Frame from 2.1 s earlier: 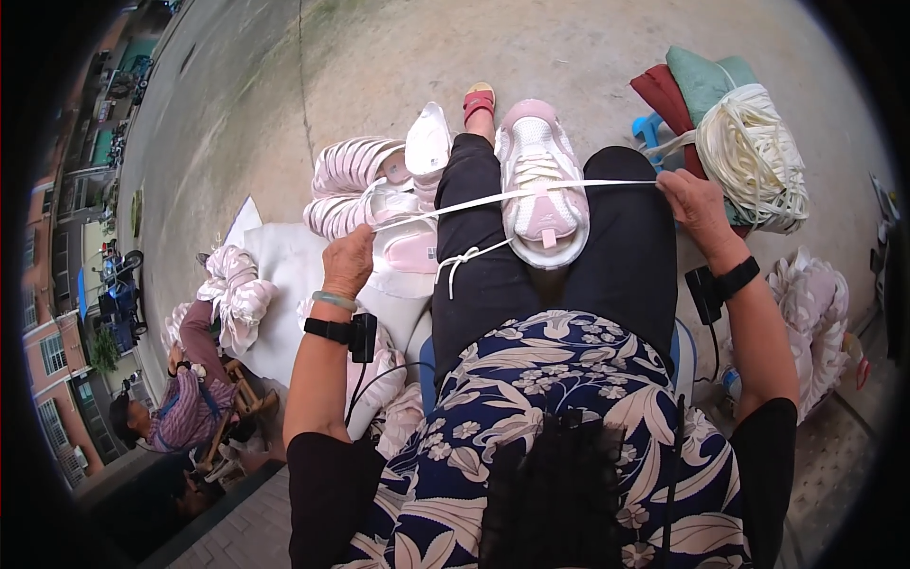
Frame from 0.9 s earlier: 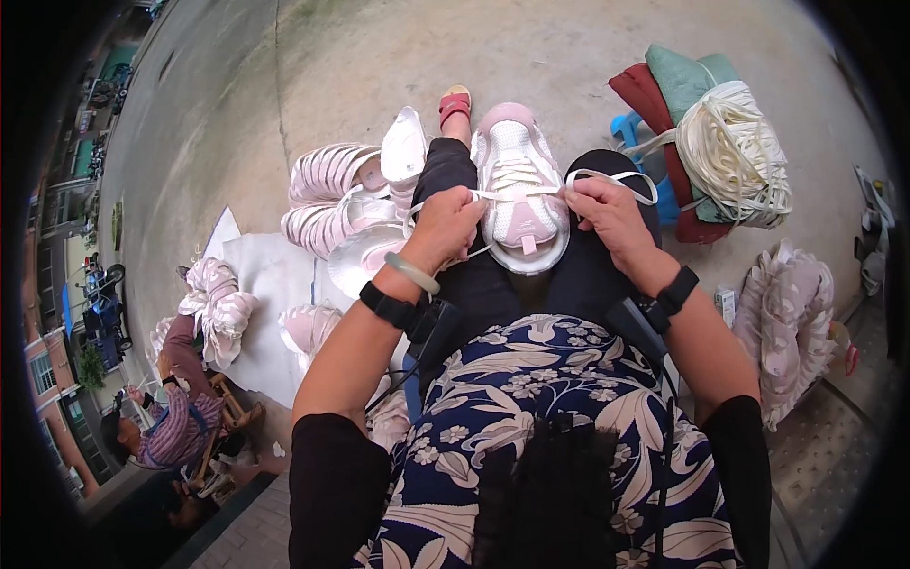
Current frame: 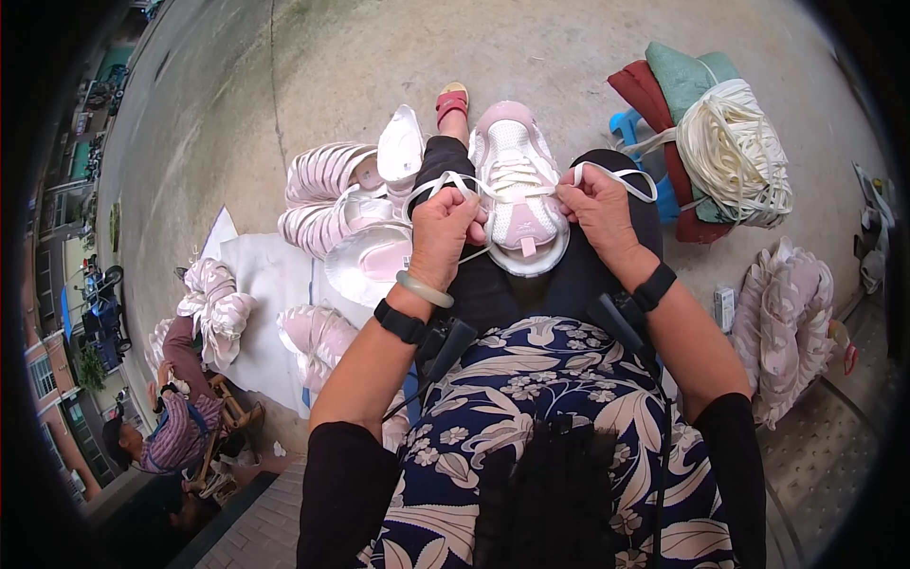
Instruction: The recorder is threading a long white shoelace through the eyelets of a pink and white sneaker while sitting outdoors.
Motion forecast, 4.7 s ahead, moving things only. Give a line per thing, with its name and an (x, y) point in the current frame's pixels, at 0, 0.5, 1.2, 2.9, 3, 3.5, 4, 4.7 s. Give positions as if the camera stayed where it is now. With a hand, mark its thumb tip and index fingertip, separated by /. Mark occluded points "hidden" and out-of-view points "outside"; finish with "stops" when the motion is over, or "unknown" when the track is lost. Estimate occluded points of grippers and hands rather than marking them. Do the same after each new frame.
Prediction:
left hand: (476, 196)/(478, 208) (475, 200)/(475, 216) (491, 191)/(483, 193) (490, 216)/(489, 200) (491, 215)/(490, 200) (480, 191)/(471, 177) (463, 197)/(462, 200) (532, 202)/(528, 197)
right hand: (559, 187)/(560, 188) (553, 192)/(551, 189) (557, 193)/(567, 182) (685, 265)/(690, 266) (697, 272)/(702, 273) (594, 246)/(584, 218) (624, 235)/(623, 234) (546, 227)/(551, 193)

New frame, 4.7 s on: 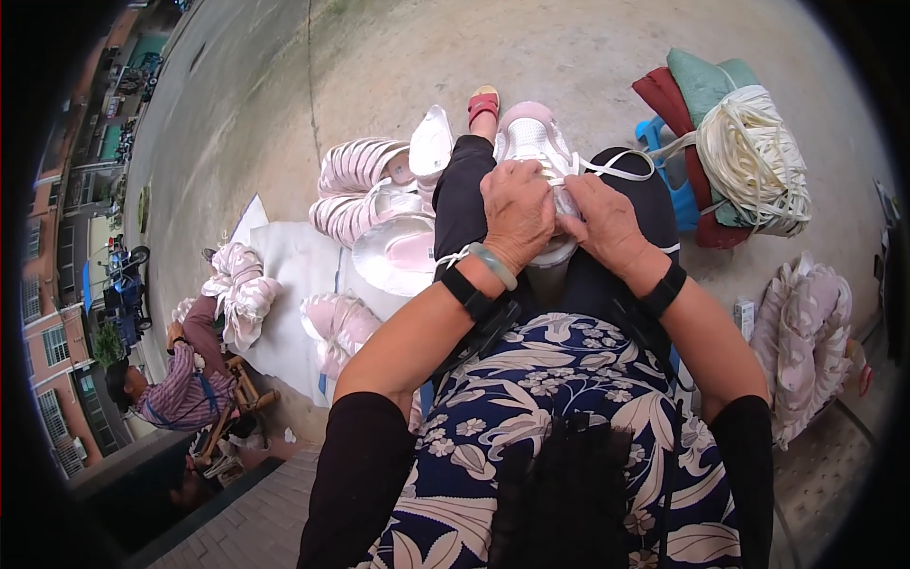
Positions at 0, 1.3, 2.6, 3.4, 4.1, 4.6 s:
white shoelace: (556, 179) (547, 188) (543, 183) (545, 183) (539, 187) (537, 187)
left hand: (550, 195)/(547, 190) (520, 219)/(522, 211) (523, 194)/(513, 195) (522, 161)/(516, 166) (510, 186)/(502, 195) (505, 184)/(496, 189)

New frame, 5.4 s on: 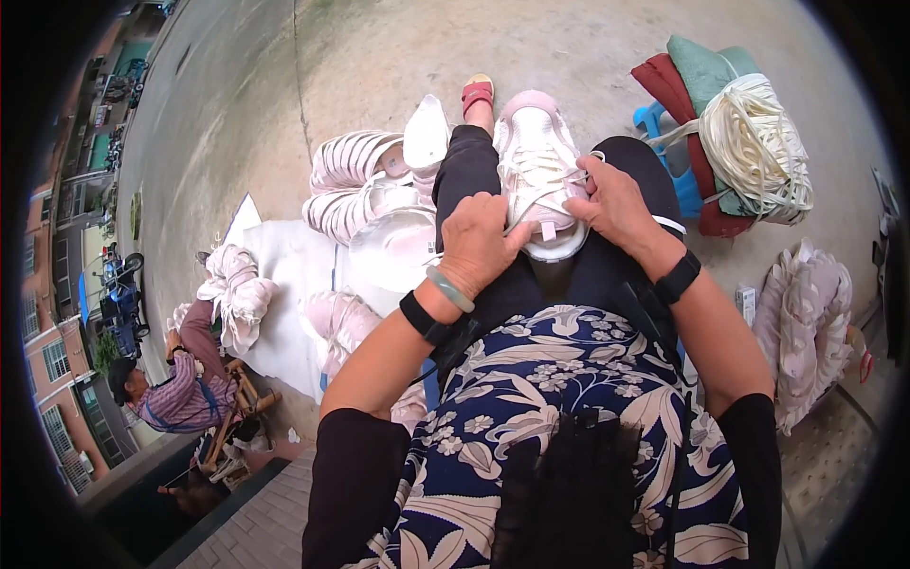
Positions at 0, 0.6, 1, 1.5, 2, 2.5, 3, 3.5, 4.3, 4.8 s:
left hand: (531, 223)/(501, 220) (477, 229)/(471, 233) (473, 249)/(465, 253) (435, 246)/(428, 252) (403, 267)/(396, 270) (390, 268)/(388, 268) (326, 247)/(327, 247) (323, 299)/(328, 303) (590, 421)/(592, 416) (588, 389)/(588, 382)
right hand: (573, 203)/(580, 161) (575, 205)/(583, 172) (581, 172)/(593, 167) (593, 162)/(592, 158) (579, 180)/(583, 175) (628, 225)/(630, 217) (690, 222)/(691, 217) (678, 202)/(670, 184) (557, 221)/(550, 215) (558, 200)/(555, 197)

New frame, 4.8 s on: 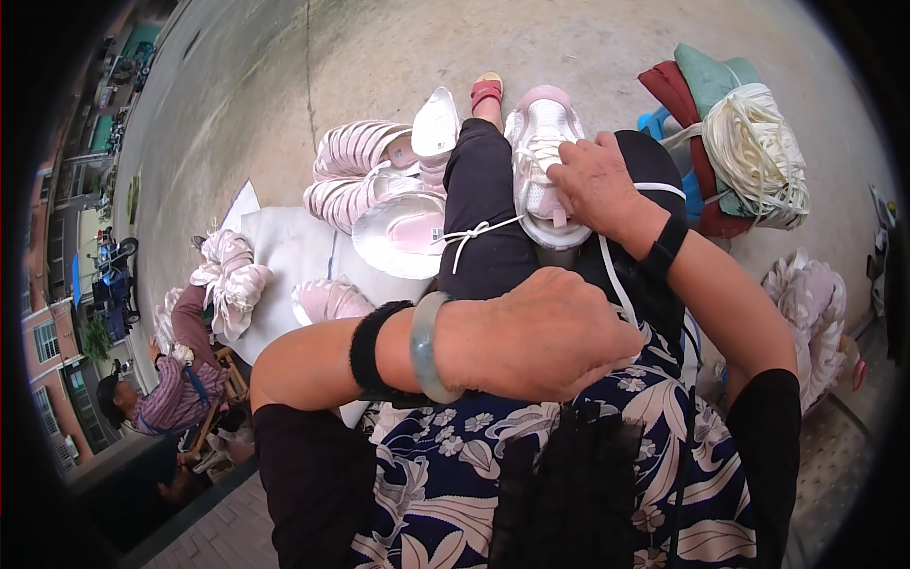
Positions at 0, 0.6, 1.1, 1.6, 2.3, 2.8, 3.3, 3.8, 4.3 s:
white shoelace: (542, 161) (557, 164) stops
left hand: (603, 362)/(604, 354) (429, 255)/(427, 253) (344, 231)/(339, 235) (396, 191)/(401, 210) (497, 207)/(491, 232) (501, 205)/(498, 227) (500, 206)/(500, 222) (514, 209)/(512, 220) (507, 204)/(511, 212)
right hand: (567, 188)/(565, 184) (629, 152)/(610, 150) (714, 229)/(715, 227) (684, 189)/(683, 197) (587, 180)/(593, 190) (592, 163)/(596, 159) (607, 178)/(608, 182) (598, 175)/(598, 176) (597, 175)/(597, 175)

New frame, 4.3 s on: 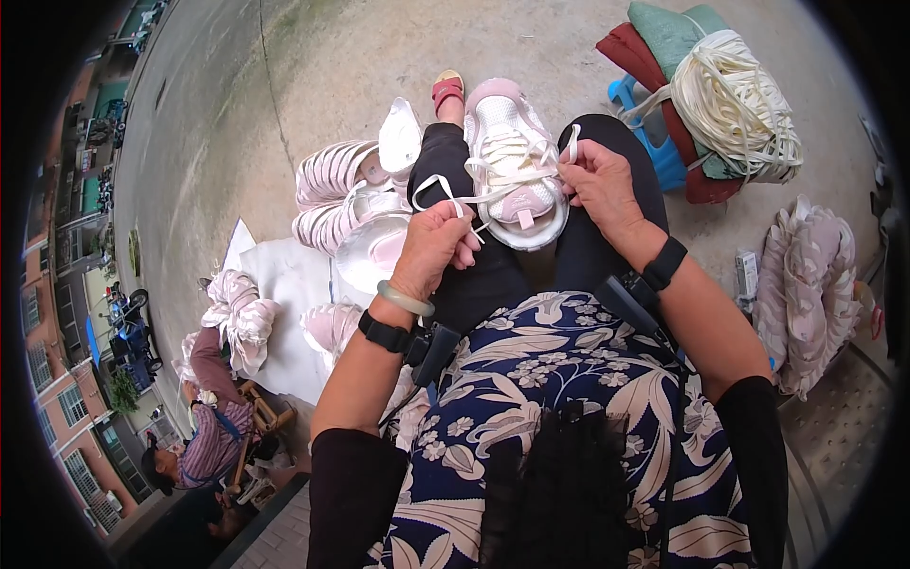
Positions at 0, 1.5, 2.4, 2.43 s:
white shoelace: (513, 171) (504, 157) (510, 151) (510, 152)
left hand: (469, 215)/(475, 222) (472, 183)/(478, 185) (482, 175)/(479, 188) (482, 174)/(478, 185)
right hand: (559, 166)/(559, 166) (521, 204)/(508, 186) (507, 195)/(503, 199) (507, 196)/(502, 198)

